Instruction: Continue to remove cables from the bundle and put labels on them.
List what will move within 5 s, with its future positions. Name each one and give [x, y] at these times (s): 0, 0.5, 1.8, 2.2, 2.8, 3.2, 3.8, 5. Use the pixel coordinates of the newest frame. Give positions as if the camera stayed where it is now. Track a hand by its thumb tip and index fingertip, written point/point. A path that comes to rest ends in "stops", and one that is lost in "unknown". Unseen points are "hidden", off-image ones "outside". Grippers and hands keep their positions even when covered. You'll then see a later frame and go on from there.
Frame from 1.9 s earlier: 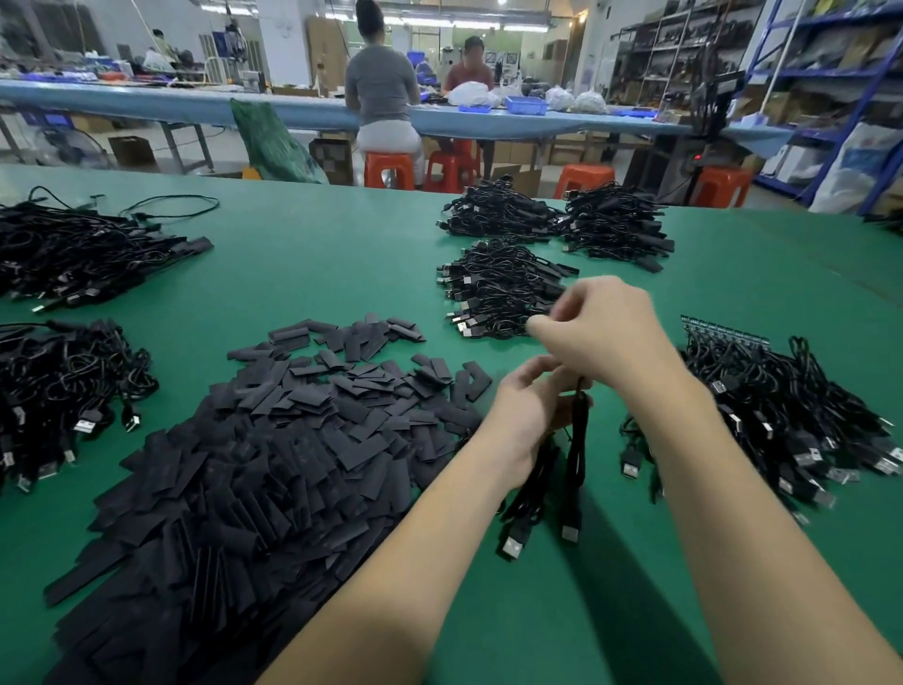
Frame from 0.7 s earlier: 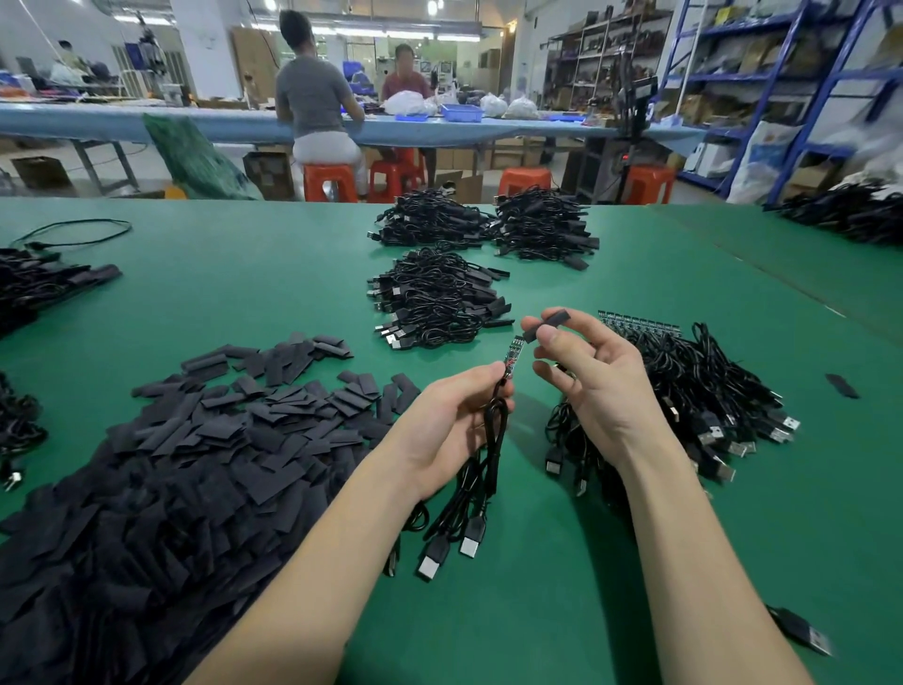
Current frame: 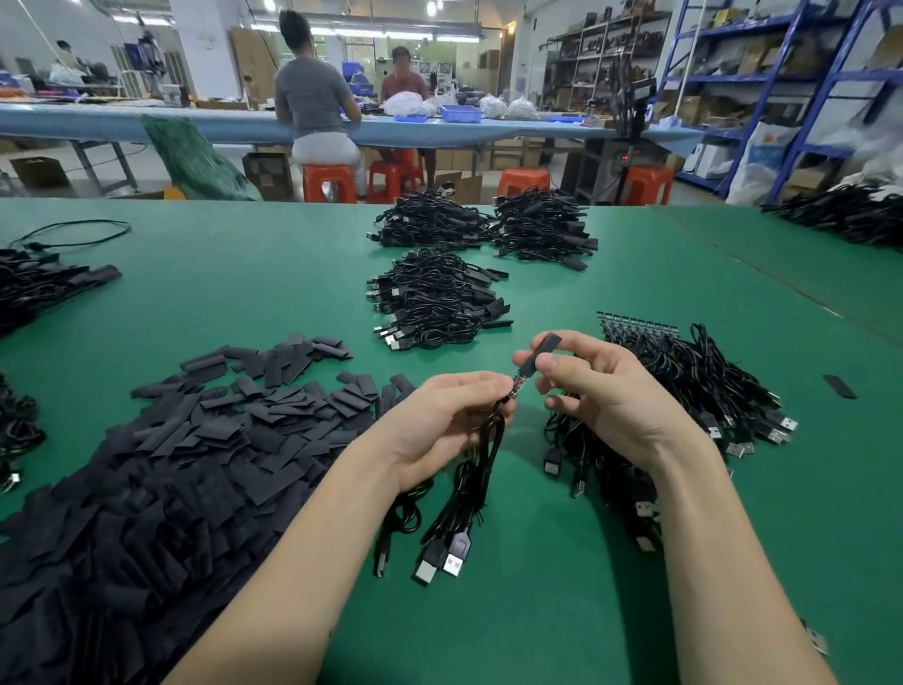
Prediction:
coiled black USB cable: [481, 463] [477, 462] [489, 437] [493, 435] [491, 431] [498, 428] [496, 425] [445, 281]
flat black label sleeve: [539, 354] [534, 362] [545, 350] [550, 348] [530, 349] [523, 338] [514, 339] [499, 274]
left hand: [513, 389]/[519, 394] [509, 389]/[514, 399] [512, 379]/[508, 364] [519, 382]/[523, 367] [513, 375]/[507, 367] [511, 364]/[502, 362] [506, 362]/[497, 360] [453, 284]/[455, 271]
right hand: [536, 358]/[529, 345] [530, 373]/[522, 352] [539, 351]/[528, 348] [543, 347]/[535, 344] [523, 348]/[508, 341] [525, 330]/[525, 310] [517, 335]/[515, 318] [533, 346]/[534, 341]

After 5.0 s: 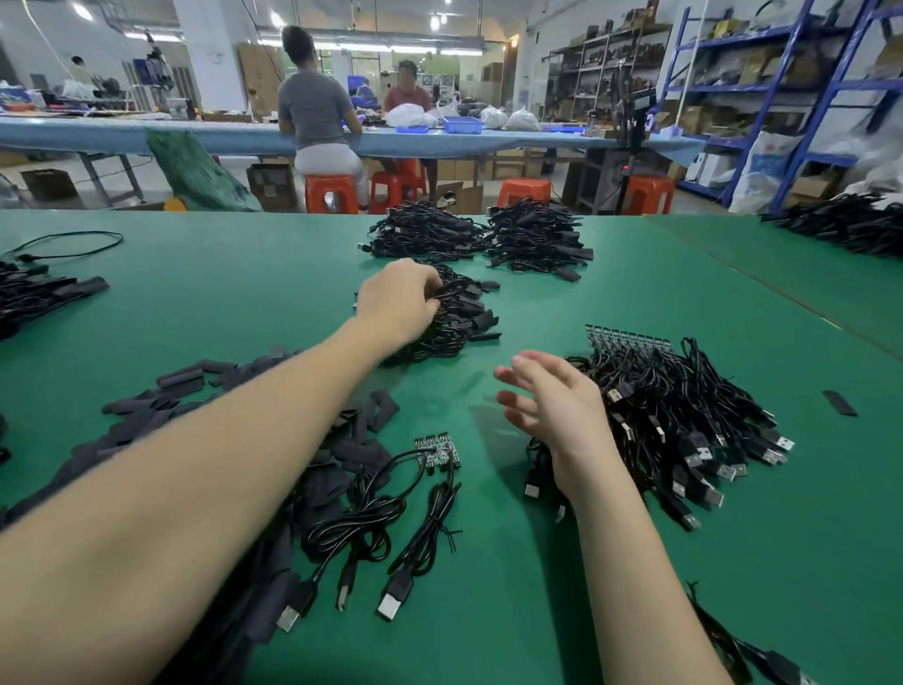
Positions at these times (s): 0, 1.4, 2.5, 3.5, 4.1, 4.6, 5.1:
coiled black USB cable: [430, 525] [423, 528] [415, 503] [460, 483] [443, 502] stops
coiled black USB cable: [350, 527] [330, 533] [340, 525] hidden hidden hidden hidden
left hand: [435, 297]/[438, 283] [427, 436]/[421, 438] [443, 375]/[444, 383] [486, 378]/[481, 378] [489, 393]/[478, 391] unknown
right hand: [513, 362]/[514, 357] [444, 461]/[458, 448] [440, 380]/[440, 378] [479, 356]/[494, 374] [445, 334]/[450, 342] unknown

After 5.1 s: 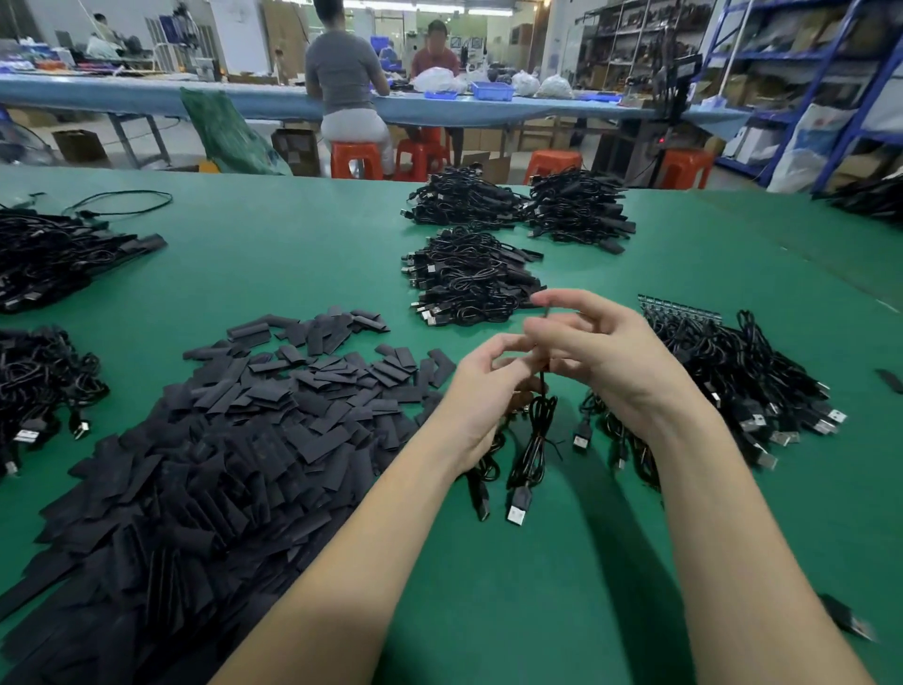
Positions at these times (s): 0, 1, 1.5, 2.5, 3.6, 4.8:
coiled black USB cable: [533, 445] [500, 452] [499, 459] [491, 456] [509, 428] [506, 425]
flat black label sleeve: [545, 316] [583, 317] [586, 339] [594, 330] [581, 334] [567, 336]
left hand: [541, 354]/[540, 347] [541, 368]/[548, 360] [539, 386]/[543, 378] [536, 376]/[541, 369] [544, 365]/[542, 355] [544, 361]/[540, 348]
right hand: [521, 327]/[527, 306] [572, 327]/[574, 307] [587, 346]/[574, 323] [586, 340]/[590, 320] [571, 332]/[564, 327] [555, 339]/[547, 334]

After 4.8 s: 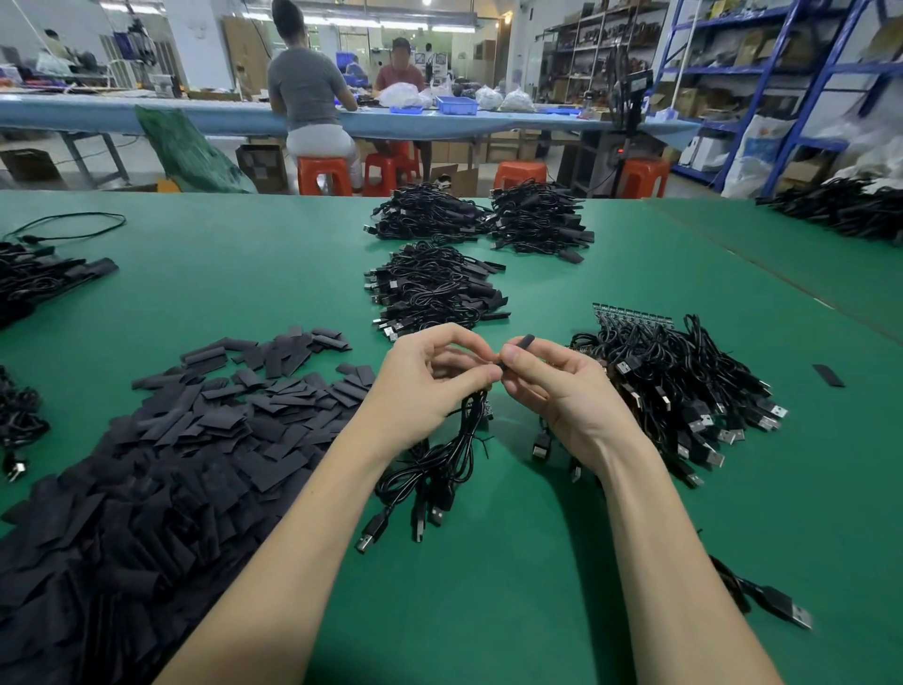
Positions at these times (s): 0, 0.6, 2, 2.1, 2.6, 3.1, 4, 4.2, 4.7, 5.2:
coiled black USB cable: [463, 441] [479, 437] [446, 241] [446, 247] [436, 277] hidden hidden hidden hidden hidden
coiled black USB cable: [404, 480] [404, 480] [404, 480] [404, 480] [404, 480] [424, 433] [437, 459] [446, 469] [470, 482] [458, 462]
coiled black USB cable: [426, 490] [426, 490] [426, 490] [426, 490] [426, 490] [444, 440] [457, 455] [468, 462] [494, 456] [494, 456]
flat black label sleeve: [518, 350] [512, 341] [499, 212] [491, 230] [495, 265] hidden hidden hidden hidden hidden
left hand: [499, 375]/[493, 362] [503, 374]/[496, 366] [441, 246]/[446, 232] [436, 247]/[440, 236] [426, 282]/[429, 273] [435, 326]/[426, 328] [485, 348]/[480, 348] [490, 357]/[492, 355] [505, 388]/[494, 387] [478, 357]/[484, 357]
right hand: [506, 354]/[499, 348] [509, 335]/[513, 317] [475, 379]/[472, 382] [471, 383]/[467, 386] [457, 386]/[450, 382] [466, 344]/[455, 328] [484, 337]/[478, 338] [486, 346]/[487, 357] [487, 331]/[493, 337] [485, 354]/[484, 408]

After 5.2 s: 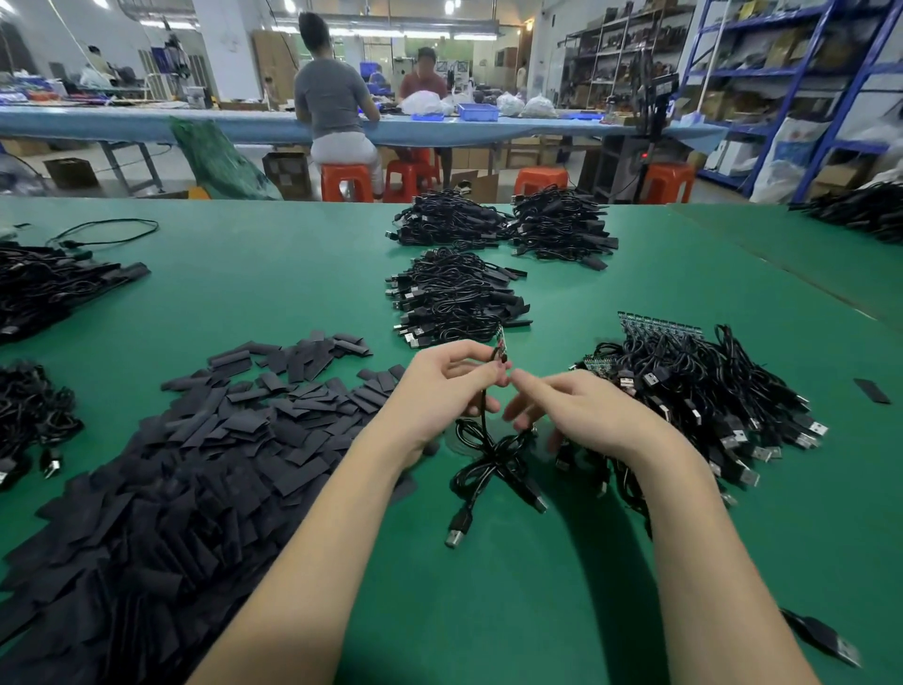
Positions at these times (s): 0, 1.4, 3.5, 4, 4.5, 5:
coiled black USB cable: [478, 472] [472, 393] hidden [464, 452] [469, 456] [471, 460]
coiled black USB cable: [511, 459] [557, 454] hidden [533, 459] stops
flat black label sleeve: hidden hidden hidden [517, 296] [540, 336] [551, 332]
left hand: [500, 365]/[507, 366] [480, 369]/[484, 368] unknown
right hand: [508, 363]/[506, 418] [512, 386]/[514, 388] unknown

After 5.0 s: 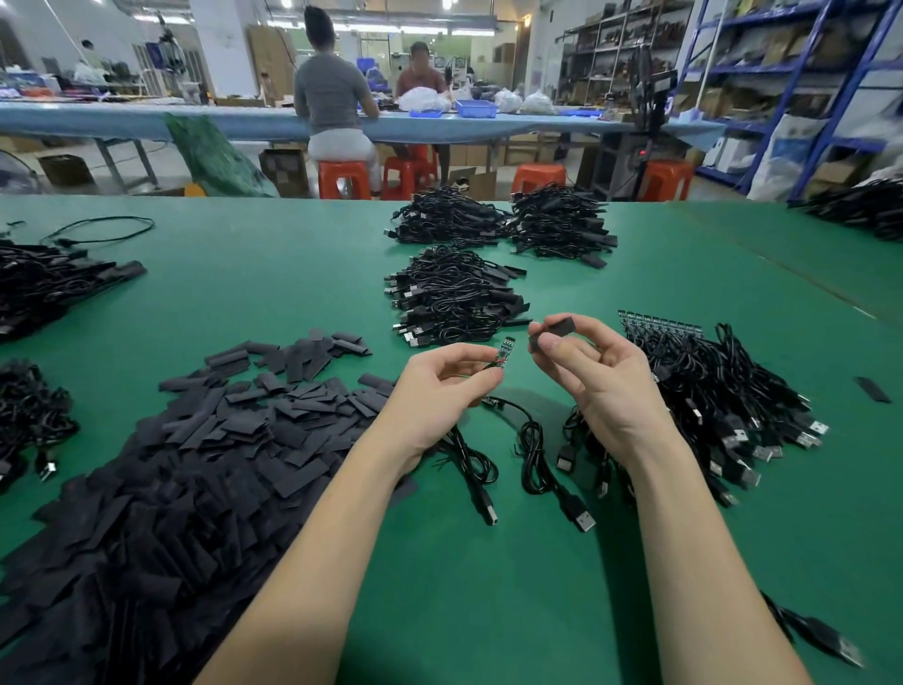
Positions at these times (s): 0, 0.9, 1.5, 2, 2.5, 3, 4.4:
coiled black USB cable: [473, 460] [477, 462] [478, 448] [483, 454] [489, 452] [493, 443] [471, 272]
flat black label sleeve: [553, 332] [548, 335] [552, 345] [541, 344] [530, 342] [521, 341] [515, 268]
left hand: [502, 372]/[503, 359] [510, 374]/[522, 359] [517, 376]/[514, 363] [511, 376]/[510, 368] [512, 372]/[508, 362] [505, 362]/[499, 358] [476, 272]/[474, 269]
right hand: [545, 340]/[547, 324] [537, 344]/[539, 333] [543, 347]/[539, 341] [536, 347]/[528, 344] [524, 342]/[528, 320] [514, 339]/[516, 319] [489, 371]/[491, 388]

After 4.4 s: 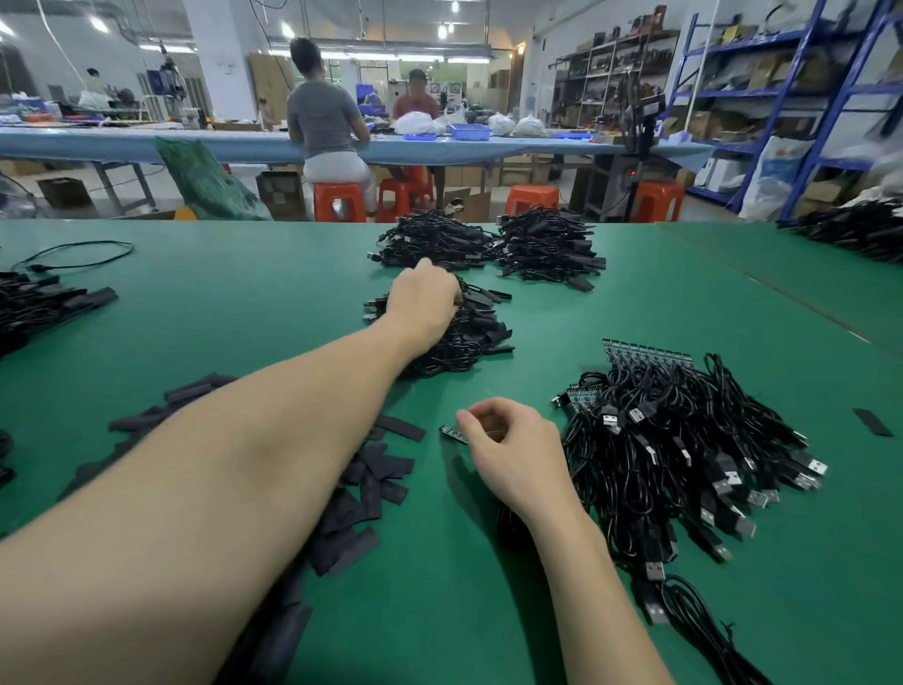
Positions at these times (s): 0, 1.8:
right hand: [461, 409]/[463, 427] [348, 413]/[345, 414]

